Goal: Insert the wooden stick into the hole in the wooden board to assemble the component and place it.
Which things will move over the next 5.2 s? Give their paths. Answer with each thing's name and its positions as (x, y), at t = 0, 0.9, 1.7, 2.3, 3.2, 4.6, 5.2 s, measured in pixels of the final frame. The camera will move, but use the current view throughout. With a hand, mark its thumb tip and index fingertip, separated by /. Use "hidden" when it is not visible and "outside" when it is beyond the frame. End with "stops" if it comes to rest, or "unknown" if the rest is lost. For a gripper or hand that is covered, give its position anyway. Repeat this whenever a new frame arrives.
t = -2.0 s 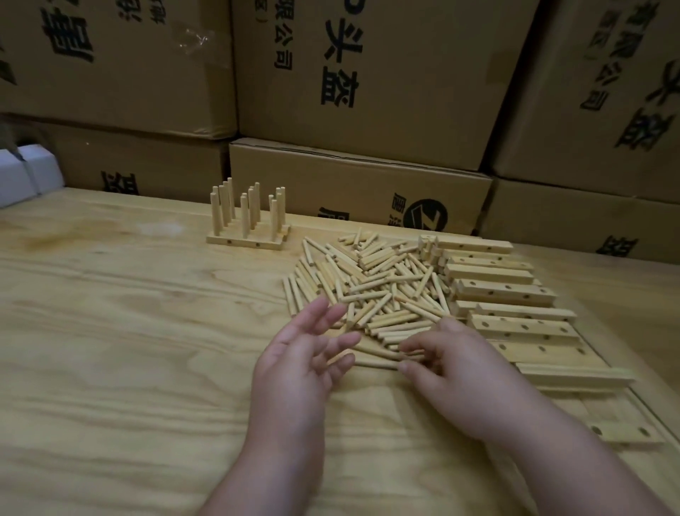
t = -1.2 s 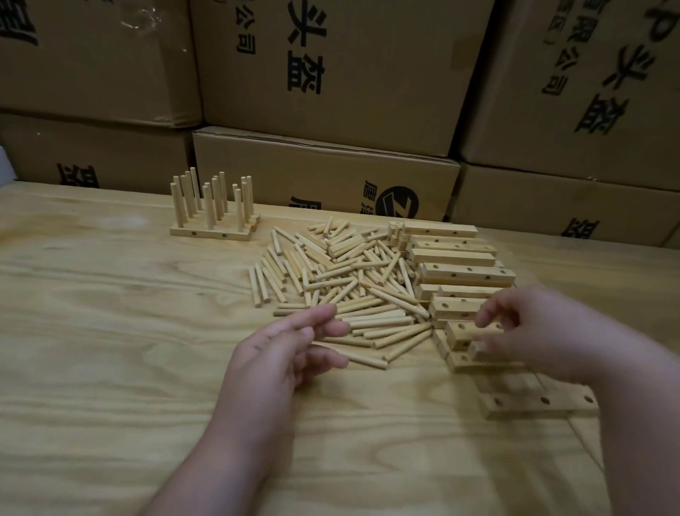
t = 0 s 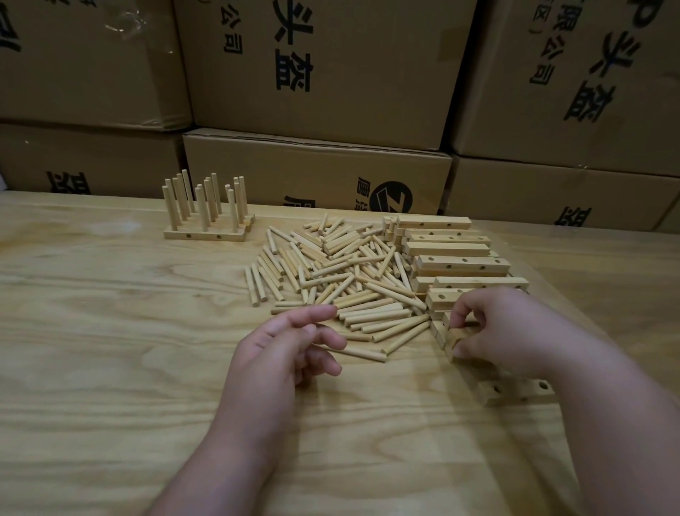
wooden board with holes: (459, 340) (296, 337) (307, 370) (317, 375) (288, 349) (289, 352) (299, 357)
round wooden stick: hidden hidden (347, 306) (357, 294) (310, 265) (312, 269) (327, 274)
round wooden stick: hidden hidden hidden hidden hidden (318, 308) (323, 336)
left hand: (306, 328)/(336, 315) (279, 292)/(318, 298) (291, 298)/(320, 301) (313, 308)/(327, 317) (282, 300)/(311, 296) (283, 301)/(318, 299) (294, 305)/(328, 305)
right hand: (448, 350)/(449, 328) (347, 315)/(346, 317) (355, 298)/(357, 308) (359, 289)/(355, 297) (387, 327)/(374, 333) (349, 275)/(341, 279) (350, 326)/(343, 322)

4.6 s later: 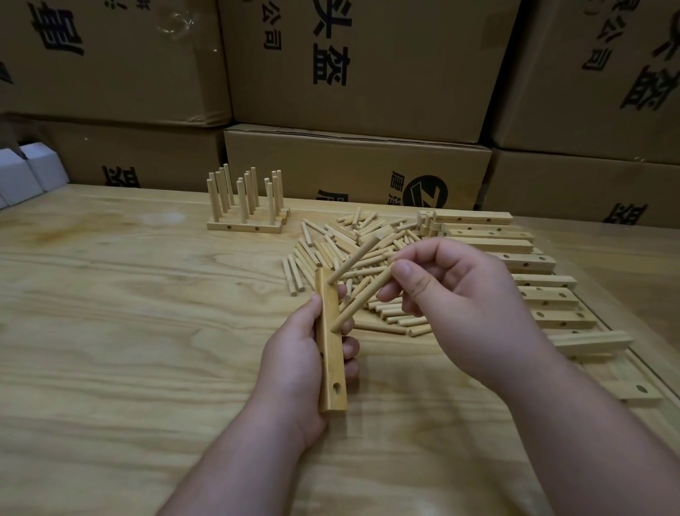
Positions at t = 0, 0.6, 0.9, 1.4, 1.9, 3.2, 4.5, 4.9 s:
wooden board with holes: (330, 340) (340, 345) (340, 347) (336, 346) (325, 339) (288, 322) (228, 254) (230, 221)
round wooden stick: (354, 260) (368, 265) (370, 269) (365, 269) (353, 263) (296, 245) (203, 199) (207, 189)
round wooden stick: (363, 297) (370, 323) (373, 323) (368, 321) (364, 310) (324, 284) (259, 222) (241, 194)
round wooden stick: hidden hidden hidden hidden hidden (351, 351) (305, 244) (272, 202)
left hand: (324, 290)/(359, 289) (335, 295)/(367, 296) (336, 296)/(370, 299) (328, 295)/(368, 296) (318, 291)/(348, 287) (268, 276)/(296, 277) (222, 284)/(245, 266) (277, 276)/(329, 274)
right hand: (394, 266)/(387, 270) (398, 315)/(390, 311) (401, 308)/(358, 320) (394, 304)/(348, 319) (404, 282)/(364, 299) (370, 348)/(366, 346) (272, 272)/(280, 270) (262, 229)/(271, 231)

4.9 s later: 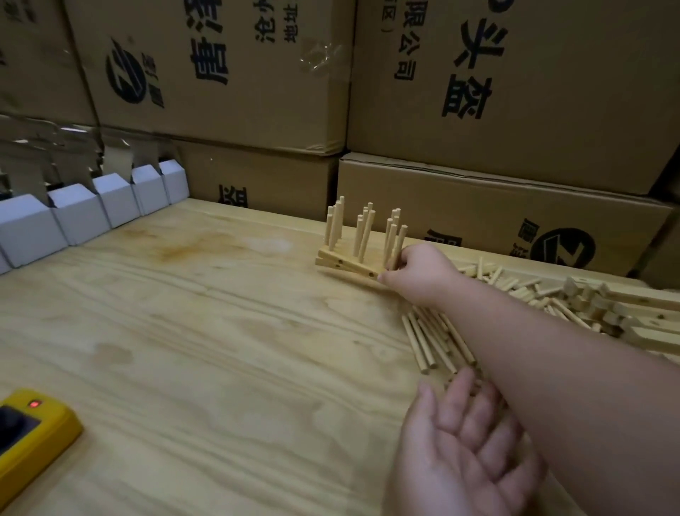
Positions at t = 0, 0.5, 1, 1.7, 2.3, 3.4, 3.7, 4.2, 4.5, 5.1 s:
left hand: (442, 371)/(503, 374) (446, 381)/(501, 380) (487, 403)/(553, 396) (536, 433)/(588, 421) (531, 426)/(575, 414) (528, 426)/(573, 413) (524, 428)/(567, 411) (550, 424)/(567, 419) (504, 400)/(551, 415) (504, 405)/(556, 418)
right hand: (380, 276)/(390, 279) (375, 278)/(390, 275) (415, 261)/(421, 259) outside outside outside outside outside/(596, 501) (619, 438)/(592, 413) (627, 452)/(568, 416)

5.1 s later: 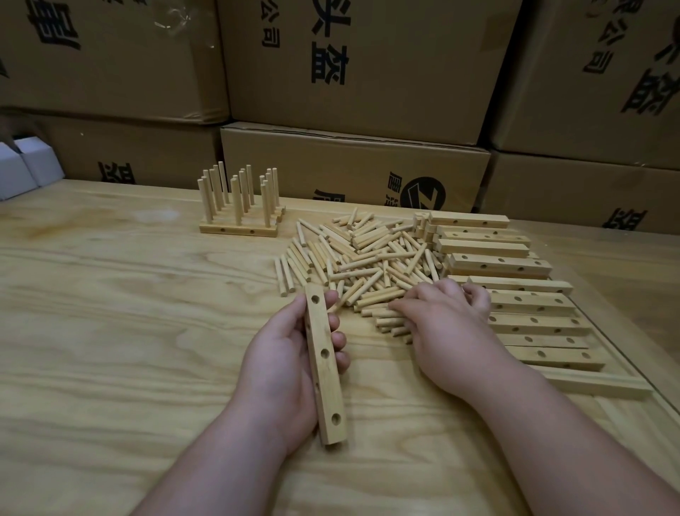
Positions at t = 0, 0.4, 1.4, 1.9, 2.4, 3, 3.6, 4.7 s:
wooden board with holes: (324, 362) (324, 363) (325, 363) (332, 366) (332, 367) (338, 373) (329, 376) (324, 360)
round wooden stick: hidden hidden (384, 286) (367, 270) (378, 301) (371, 303) (369, 309) (355, 277)
round wooden stick: hidden hidden (361, 286) (350, 369) (351, 381) (354, 394) (346, 393) (347, 354)
left hand: (311, 293)/(347, 295) (311, 292)/(347, 294) (311, 290)/(345, 293) (326, 292)/(360, 293) (334, 291)/(358, 294) (347, 298)/(368, 316) (347, 298)/(361, 320) (310, 288)/(343, 298)
right hand: (420, 321)/(387, 307) (411, 316)/(387, 304) (381, 296)/(366, 289) (370, 277)/(355, 281) (373, 300)/(377, 306) (379, 295)/(380, 317) (377, 293)/(382, 323) (403, 245)/(359, 318)

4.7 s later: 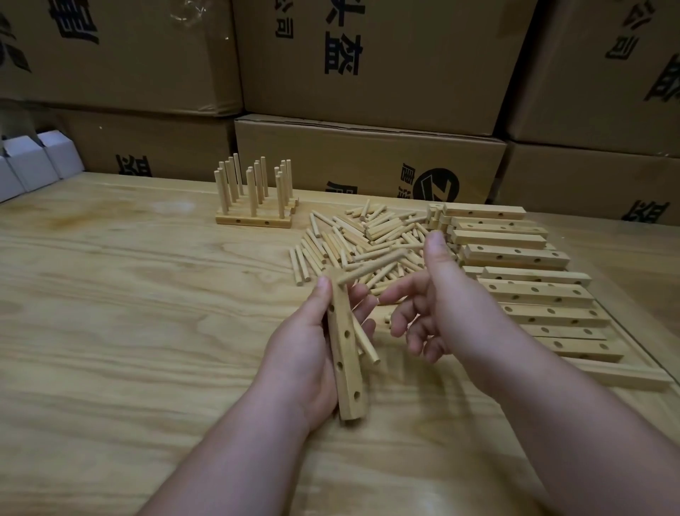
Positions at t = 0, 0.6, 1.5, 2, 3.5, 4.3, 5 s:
wooden board with holes: (343, 346) (326, 332) (328, 338) (331, 339) (326, 320) (327, 312) (301, 312)
round wooden stick: (372, 266) (333, 252) (342, 258) (352, 260) (357, 250) (335, 231) (291, 235)
round wooden stick: (364, 340) (364, 308) (364, 315) (363, 315) (367, 305) (359, 284) (326, 272)
left hand: (327, 276)/(361, 286) (296, 269)/(327, 270) (302, 265)/(336, 273) (317, 265)/(337, 275) (320, 269)/(348, 284) (305, 263)/(352, 273) (267, 267)/(309, 269)
right hand: (422, 233)/(376, 305) (379, 310)/(373, 320) (359, 311)/(360, 321) (357, 310)/(358, 320) (364, 301)/(363, 313) (371, 278)/(358, 327) (377, 323)/(376, 331)

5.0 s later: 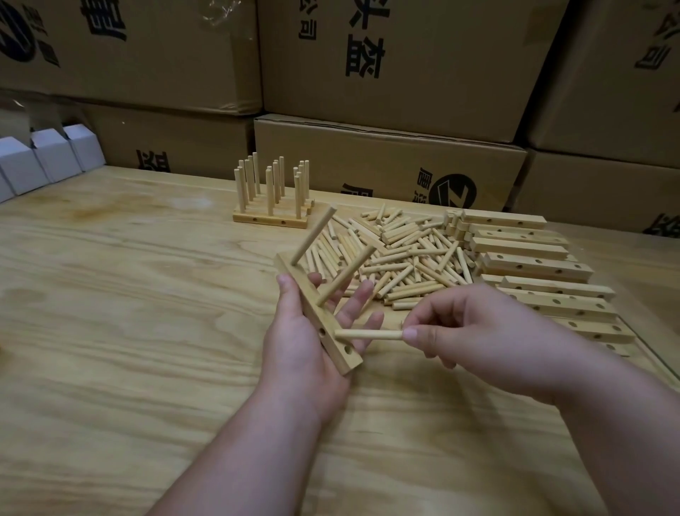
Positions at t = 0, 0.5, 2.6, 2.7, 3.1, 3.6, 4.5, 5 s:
wooden board with holes: (319, 314) (321, 315) (262, 220) (264, 224) (268, 226) stops
round wooden stick: (312, 236) (327, 239) (230, 190) (230, 195) (240, 197) stops
round wooden stick: (345, 275) (356, 280) (270, 191) stops
round wooden stick: (374, 334) (391, 339) (311, 194) (304, 197) (305, 207) (305, 203) (299, 201) (299, 201)
right hand: (398, 329)/(396, 337) (400, 333)/(400, 326) (300, 220)/(299, 220) (298, 222)/(298, 222) (298, 230)/(304, 232) (300, 225)/(306, 229) unknown

